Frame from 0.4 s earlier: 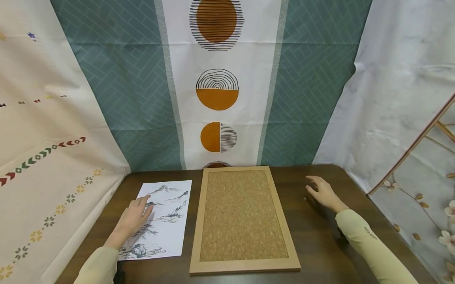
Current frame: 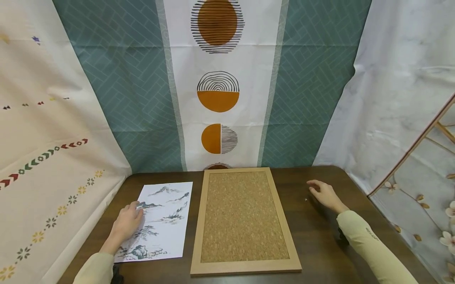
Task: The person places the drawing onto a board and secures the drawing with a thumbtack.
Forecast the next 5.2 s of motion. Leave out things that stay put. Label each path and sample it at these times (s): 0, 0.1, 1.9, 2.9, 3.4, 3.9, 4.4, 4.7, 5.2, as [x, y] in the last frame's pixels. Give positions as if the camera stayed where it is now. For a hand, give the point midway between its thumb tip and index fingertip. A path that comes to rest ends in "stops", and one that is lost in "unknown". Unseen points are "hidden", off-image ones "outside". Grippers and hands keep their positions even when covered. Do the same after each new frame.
ink landscape drawing on white paper: [161, 219] [161, 219] [156, 217] [169, 206] [184, 205] [196, 208] [207, 205] [213, 206] [219, 206]
small thumbtack: [306, 200] [306, 200] [303, 200] [304, 198] [304, 196] [299, 193] [295, 188] [293, 187] [288, 186]
left hand: [137, 206] [135, 207] [123, 217] [139, 210] [155, 210] [167, 211] [177, 209] [183, 208] [188, 207]
right hand: [308, 186] [307, 186] [302, 201] [303, 199] [302, 197] [297, 191] [293, 187] [292, 186] [287, 186]

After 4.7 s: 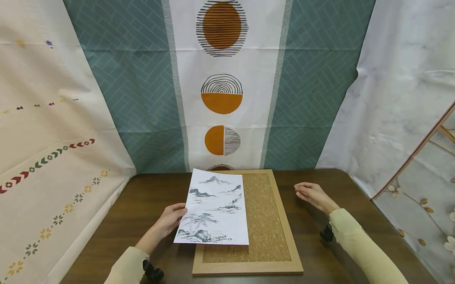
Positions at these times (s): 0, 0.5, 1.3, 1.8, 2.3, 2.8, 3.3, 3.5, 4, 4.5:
ink landscape drawing on white paper: [215, 207] [221, 207] [228, 209] [233, 208] [237, 212] [238, 212] stops
small thumbtack: [295, 189] [291, 188] [282, 186] [276, 185] [270, 185] [264, 186] [253, 182] [249, 181] [244, 181] [241, 181]
left hand: [185, 208] [190, 207] [199, 206] [203, 207] [207, 209] [209, 209] stops
right hand: [294, 188] [289, 187] [280, 187] [275, 185] [269, 185] [263, 185] [252, 181] [247, 180] [242, 181] [239, 180]

